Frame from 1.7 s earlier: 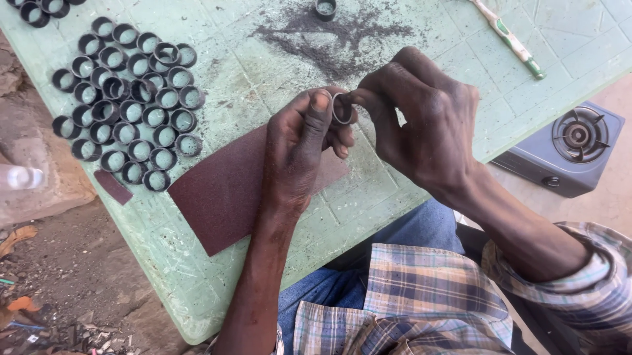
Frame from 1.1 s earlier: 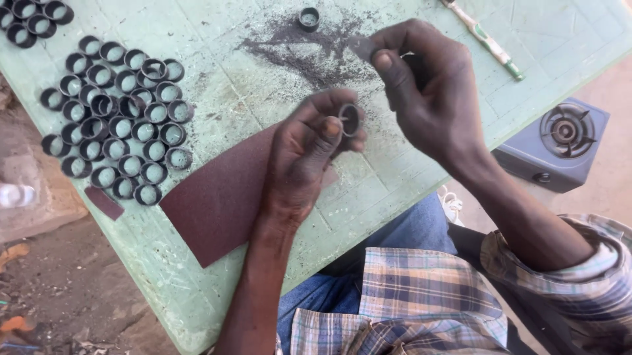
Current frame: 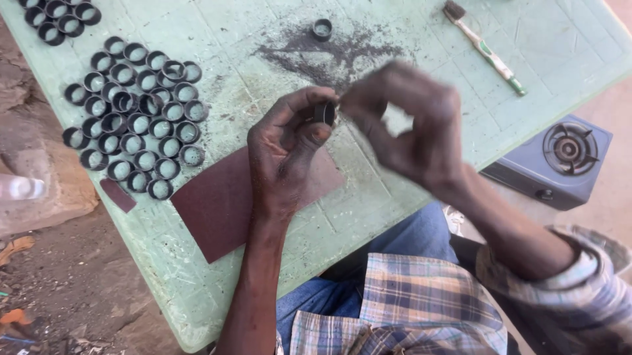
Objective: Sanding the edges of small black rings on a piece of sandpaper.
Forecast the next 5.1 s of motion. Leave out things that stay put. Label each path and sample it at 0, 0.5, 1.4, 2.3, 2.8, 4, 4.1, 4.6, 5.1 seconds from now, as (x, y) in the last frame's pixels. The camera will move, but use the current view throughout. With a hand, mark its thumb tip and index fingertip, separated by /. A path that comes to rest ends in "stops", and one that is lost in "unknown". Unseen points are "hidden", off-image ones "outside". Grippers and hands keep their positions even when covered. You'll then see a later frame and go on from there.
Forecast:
small black ring: (327, 114) (326, 112) (324, 110) (322, 115) (319, 108) (317, 122) (313, 124) (308, 129) (303, 124)
thin metal blade: (338, 106) (332, 93) (339, 107) (327, 106) (330, 95) (330, 102) (332, 115) (331, 115) (365, 90)
left hand: (329, 128)/(326, 95) (330, 130)/(313, 93) (330, 131)/(315, 93) (328, 127)/(317, 96) (331, 135)/(314, 85) (344, 143)/(323, 103) (339, 141)/(319, 104) (334, 134)/(309, 119) (324, 138)/(301, 109)
right hand: (353, 100)/(352, 109) (349, 111)/(352, 107) (350, 122)/(344, 121) (346, 112)/(348, 116) (348, 111)/(349, 103) (348, 117)/(353, 109) (349, 123)/(355, 127) (354, 118)/(352, 117) (386, 104)/(390, 97)

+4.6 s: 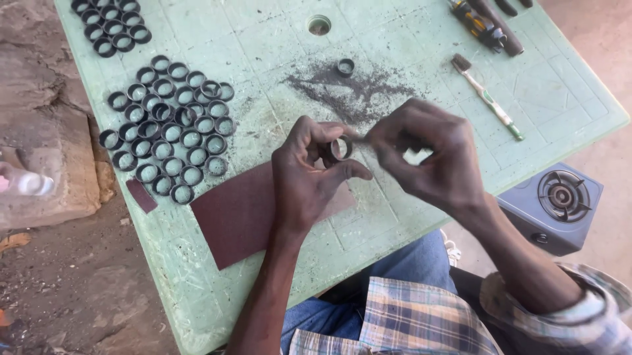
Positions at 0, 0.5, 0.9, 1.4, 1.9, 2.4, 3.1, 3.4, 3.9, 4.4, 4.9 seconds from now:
small black ring: (339, 149) (336, 143) (356, 149) (368, 162) (334, 185) (337, 184) (329, 188) (333, 183) (326, 176) (324, 163) (327, 193)
thin metal blade: (359, 139) (386, 122) (392, 167) hidden hidden hidden hidden hidden hidden hidden hidden
left hand: (361, 155)/(341, 140) (354, 158)/(336, 130) (366, 169)/(357, 127) (318, 196)/(304, 160) (322, 203)/(297, 168) (331, 205)/(302, 162) (332, 205)/(300, 161) (334, 205)/(296, 161) stops
right hand: (380, 143)/(378, 143) (404, 136)/(408, 130) (395, 145)/(399, 135) (384, 147)/(369, 172) (351, 192)/(325, 182) (339, 192)/(332, 179) (335, 187)/(324, 178) (336, 182)/(329, 180) (335, 188)/(326, 178) (320, 166)/(325, 151) (331, 198)/(320, 186)

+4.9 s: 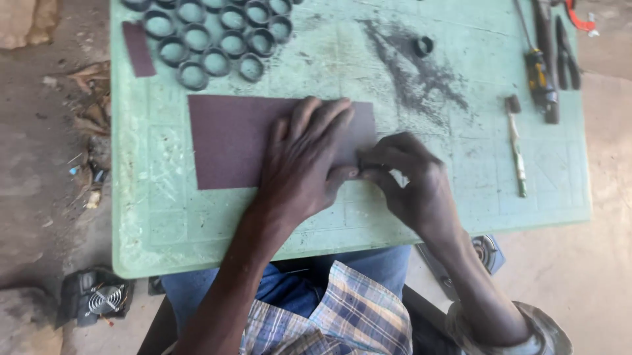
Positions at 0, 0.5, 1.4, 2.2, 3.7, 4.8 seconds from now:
small black ring: (364, 162) (366, 116) (365, 163) (365, 148) (352, 137) (358, 151)
left hand: (350, 179)/(343, 110) (350, 175)/(344, 109) (343, 175)/(337, 105) (349, 178)/(340, 108) (346, 188)/(329, 90) (350, 181)/(334, 81)
right hand: (364, 169)/(362, 150) (378, 137)/(368, 120) (363, 163)/(365, 148) (374, 156)/(373, 128) (366, 143)/(359, 129) (354, 156)/(365, 143)

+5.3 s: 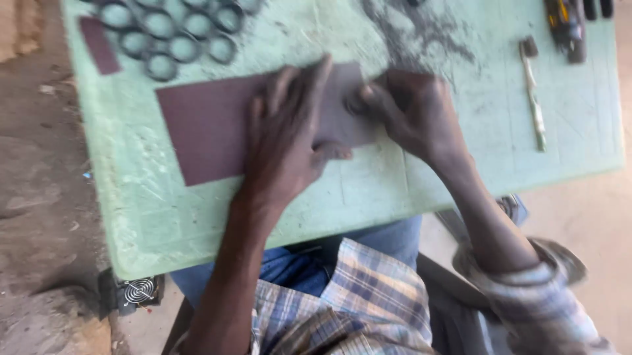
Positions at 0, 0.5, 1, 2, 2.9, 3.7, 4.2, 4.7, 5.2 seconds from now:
small black ring: (357, 103) (356, 94) (352, 98) (356, 74) (357, 128) (362, 107) (357, 79) (369, 118) (371, 82)
left hand: (350, 158)/(320, 59) (356, 158)/(329, 57) (349, 161)/(322, 58) (351, 163)/(326, 58) (354, 164)/(330, 57) (355, 159)/(336, 52) (352, 164)/(336, 61) (357, 162)/(339, 53) (352, 159)/(336, 52)
right hand: (365, 103)/(364, 103) (364, 110)/(361, 90) (353, 110)/(354, 89) (357, 94)/(356, 74) (367, 142)/(358, 117) (367, 116)/(359, 93) (354, 114)/(352, 81) (374, 125)/(367, 98) (367, 108)/(362, 77)

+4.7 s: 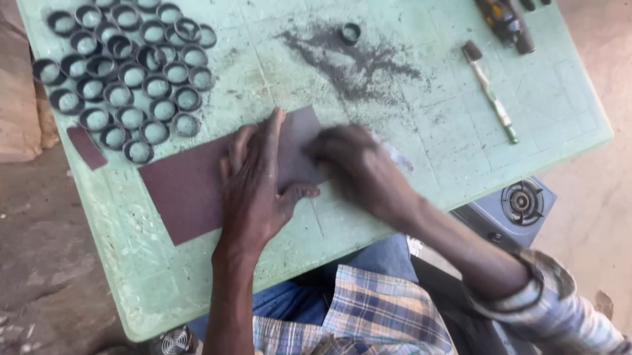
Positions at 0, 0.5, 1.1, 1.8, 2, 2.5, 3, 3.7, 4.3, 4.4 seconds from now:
small black ring: (317, 157) (310, 128) (310, 124) (291, 137) (311, 127) (309, 150) (289, 157) (357, 93) (387, 91) (389, 82)
left hand: (320, 196)/(275, 112) (315, 194)/(272, 112) (318, 195)/(273, 112) (318, 193)/(269, 108) (320, 196)/(273, 111) (323, 195)/(271, 104) (317, 191)/(270, 104) (332, 172)/(300, 90) (377, 106)/(387, 55) (378, 109)/(387, 48)
right hand: (325, 162)/(310, 141) (313, 149)/(300, 126) (315, 134)/(305, 116) (308, 154)/(299, 131) (310, 141)/(302, 124) (316, 158)/(308, 147) (306, 171)/(298, 149) (365, 108)/(372, 65) (399, 96)/(368, 96) (401, 91)/(374, 105)

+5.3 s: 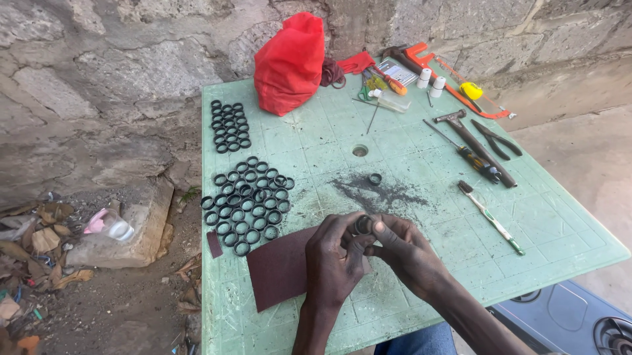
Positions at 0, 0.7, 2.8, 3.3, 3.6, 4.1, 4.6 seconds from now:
small black ring: (363, 225) (247, 150) (222, 112) stops
small black ring: (242, 248) (242, 248) (242, 248) (242, 248) (242, 248) (236, 279) (319, 253)
left hand: (371, 233)/(363, 214) (246, 155)/(248, 140) (229, 167)/(230, 139) (231, 293)/(225, 265) (238, 309)/(232, 285) (243, 282)/(241, 276) (322, 274)/(316, 240)
right hand: (378, 227)/(358, 234) (418, 238)/(418, 241) unknown

